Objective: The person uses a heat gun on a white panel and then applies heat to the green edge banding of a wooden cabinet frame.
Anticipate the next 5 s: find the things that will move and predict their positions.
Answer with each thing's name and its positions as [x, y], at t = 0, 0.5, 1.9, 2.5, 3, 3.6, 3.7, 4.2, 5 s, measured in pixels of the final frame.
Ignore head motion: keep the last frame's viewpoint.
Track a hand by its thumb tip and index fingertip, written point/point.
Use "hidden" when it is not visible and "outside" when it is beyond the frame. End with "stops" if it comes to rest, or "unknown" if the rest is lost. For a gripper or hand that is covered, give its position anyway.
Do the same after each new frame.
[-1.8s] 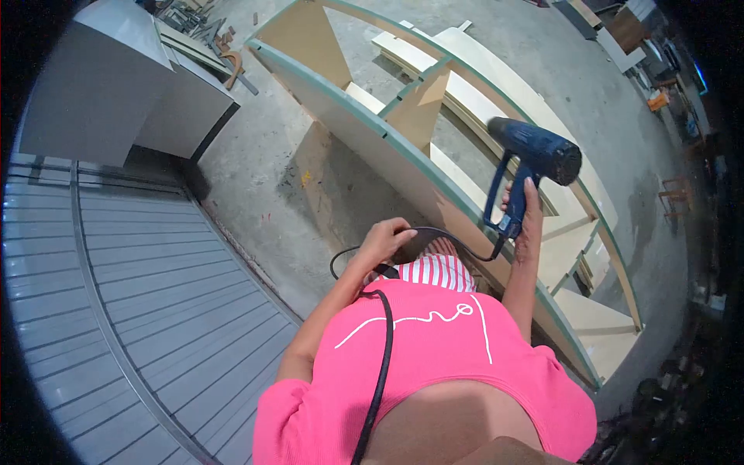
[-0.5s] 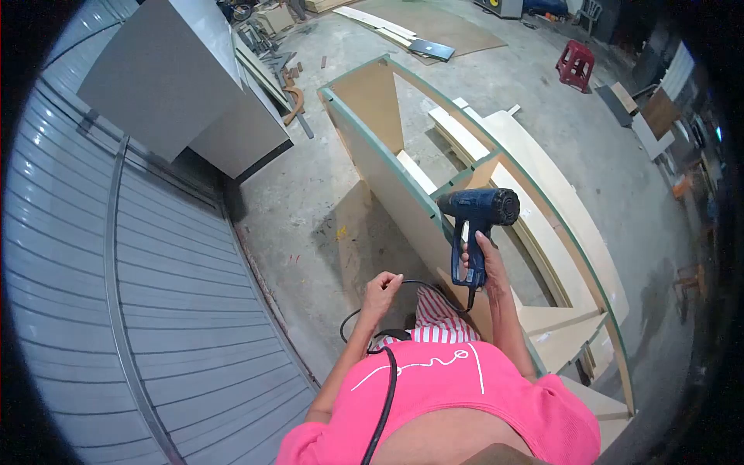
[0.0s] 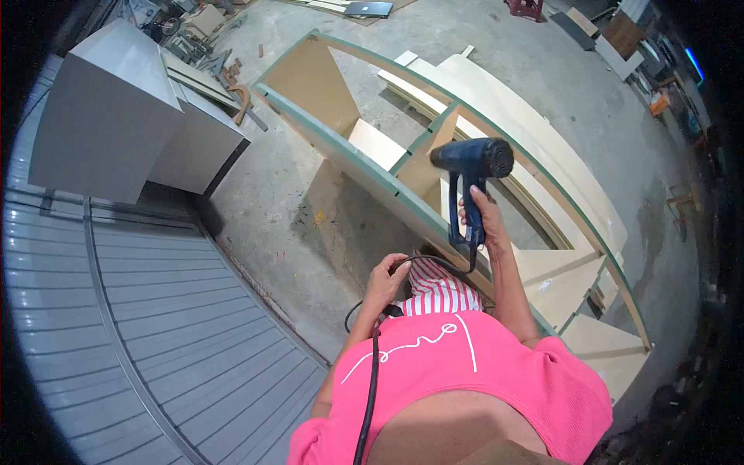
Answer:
blue corded heat gun: [472, 166] [496, 124] [399, 102] [400, 100] [403, 100] [391, 115] [385, 123] [380, 138] [335, 121]
left hand: [408, 264]/[405, 259] [417, 235]/[409, 227] [359, 222]/[359, 212] [357, 218]/[357, 209] [358, 217]/[357, 208] [362, 221]/[365, 212] [364, 221]/[367, 213] [358, 220]/[362, 213] [288, 227]/[296, 217]
right hand: [474, 187]/[464, 203] [492, 140]/[481, 151] [395, 125]/[416, 121] [394, 123]/[419, 118] [398, 122]/[422, 118] [395, 137]/[398, 142] [390, 144]/[394, 150] [386, 157]/[388, 167] [334, 138]/[337, 153]

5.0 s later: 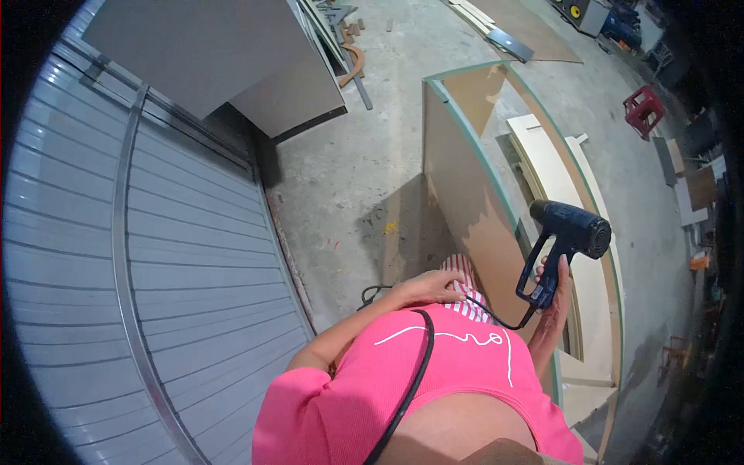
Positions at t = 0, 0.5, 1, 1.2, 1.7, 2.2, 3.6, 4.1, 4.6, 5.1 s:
blue corded heat gun: [567, 235] [528, 125] [475, 64] [471, 65] [474, 65] [503, 62] [518, 65] [582, 140] [595, 248] [590, 257]
left hand: [463, 299]/[462, 285] [433, 229]/[430, 222] [412, 152]/[411, 154] [413, 139]/[413, 140] [419, 133]/[419, 132] [425, 122]/[424, 120] [416, 120]/[416, 118] [393, 134]/[393, 135] [463, 138]/[462, 134] [460, 148]/[459, 143]
right hand: [563, 255]/[547, 259] [531, 141]/[518, 145] [479, 73]/[470, 80] [475, 73]/[466, 81] [478, 73]/[469, 80] [491, 72]/[489, 78] [499, 68]/[498, 75] [560, 136]/[553, 141] [582, 246]/[577, 248] [576, 254]/[568, 254]

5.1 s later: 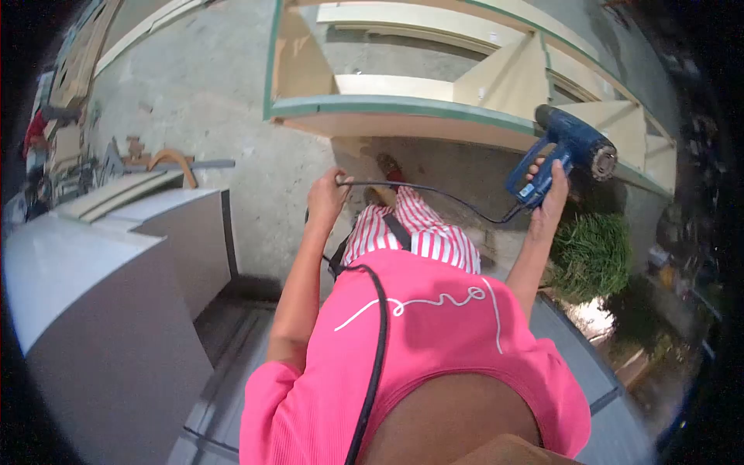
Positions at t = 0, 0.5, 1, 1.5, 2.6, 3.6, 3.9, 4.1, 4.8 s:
blue corded heat gun: [570, 146] [567, 148] [569, 142] [574, 122] [571, 91] [625, 129] [635, 184] [641, 201] [650, 199]
left hand: [351, 181]/[342, 174] [349, 183]/[337, 173] [350, 202]/[341, 188] [370, 228]/[364, 220] [417, 228]/[411, 224] [432, 232]/[425, 228] [458, 235]/[450, 228] [490, 239]/[482, 228] [575, 217]/[570, 208]
right hand: [556, 161]/[546, 159] [559, 159]/[550, 154] [555, 157]/[546, 152] [554, 143]/[542, 142] [560, 118]/[548, 115] [608, 145]/[599, 139] [618, 192]/[611, 189] [629, 213]/[630, 212] [642, 213]/[645, 212]

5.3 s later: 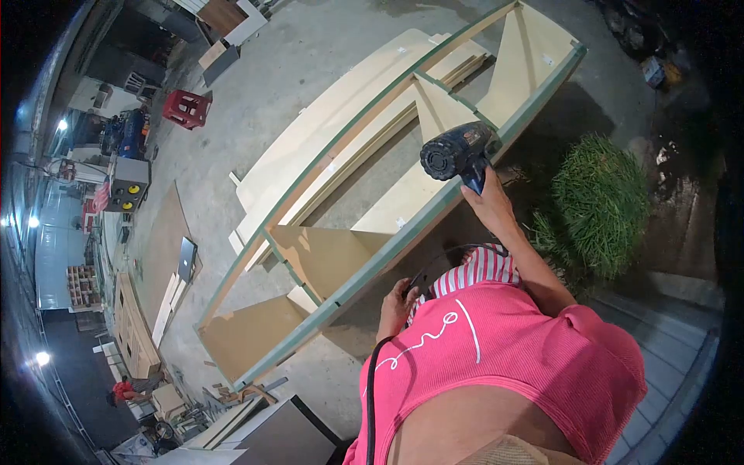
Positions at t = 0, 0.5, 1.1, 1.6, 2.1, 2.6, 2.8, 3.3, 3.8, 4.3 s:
blue corded heat gun: [459, 153] [408, 124] [399, 107] [397, 108] [396, 110] [396, 109] [396, 109] [395, 109] [339, 141] [323, 143]
left hand: [416, 288]/[408, 281] [419, 282]/[414, 275] [421, 266]/[414, 257] [416, 267]/[410, 260] [412, 262]/[406, 257] [411, 261]/[406, 256] [410, 261]/[405, 256] [410, 261]/[404, 256] [400, 267]/[392, 262] [398, 275]/[389, 272]
right hand: [466, 187]/[486, 166] [437, 155]/[444, 123] [424, 129]/[427, 105] [416, 129]/[423, 108] [417, 128]/[424, 107] unknown

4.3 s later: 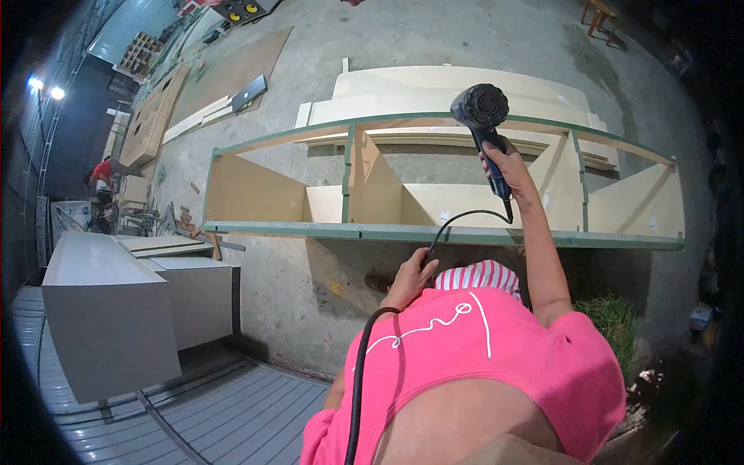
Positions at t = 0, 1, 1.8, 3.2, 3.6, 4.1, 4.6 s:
blue corded heat gun: [480, 114] [488, 114] [403, 139] [327, 123] [324, 124] [326, 126] [316, 138]
left hand: [436, 261]/[430, 252] [437, 265]/[430, 255] [376, 281]/[371, 272] [310, 292]/[315, 287] stops
right hand: [484, 143]/[484, 146] [492, 139]/[490, 148] [409, 164]/[411, 178] [329, 131]/[344, 151] [327, 132]/[343, 154] [330, 133]/[344, 153] [321, 153]/[336, 171]

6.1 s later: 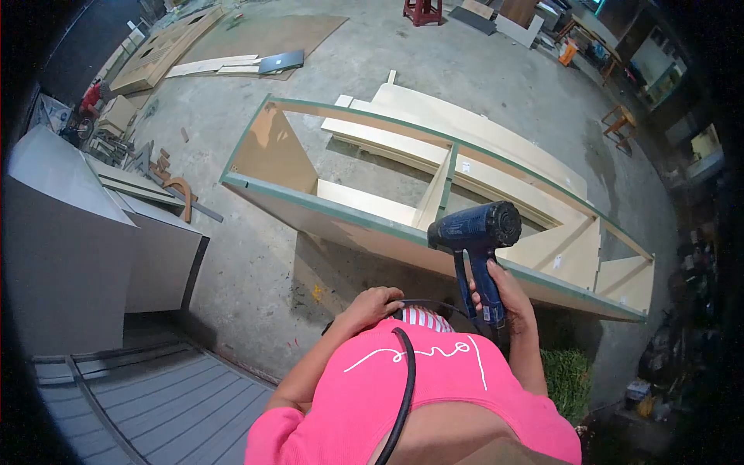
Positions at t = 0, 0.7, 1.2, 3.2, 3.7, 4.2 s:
blue corded heat gun: [474, 236] [473, 241] [472, 241] [277, 185] [270, 179] [271, 178]
left hand: [402, 304]/[400, 295] [397, 308]/[396, 299] [401, 305]/[401, 297] [249, 266]/[253, 260] [244, 261]/[249, 256] [245, 259]/[250, 253]
right hand: [489, 259]/[477, 273] [486, 265]/[471, 282] [486, 262]/[470, 276] [281, 199]/[281, 212] [274, 193]/[272, 208] [274, 194]/[271, 208]

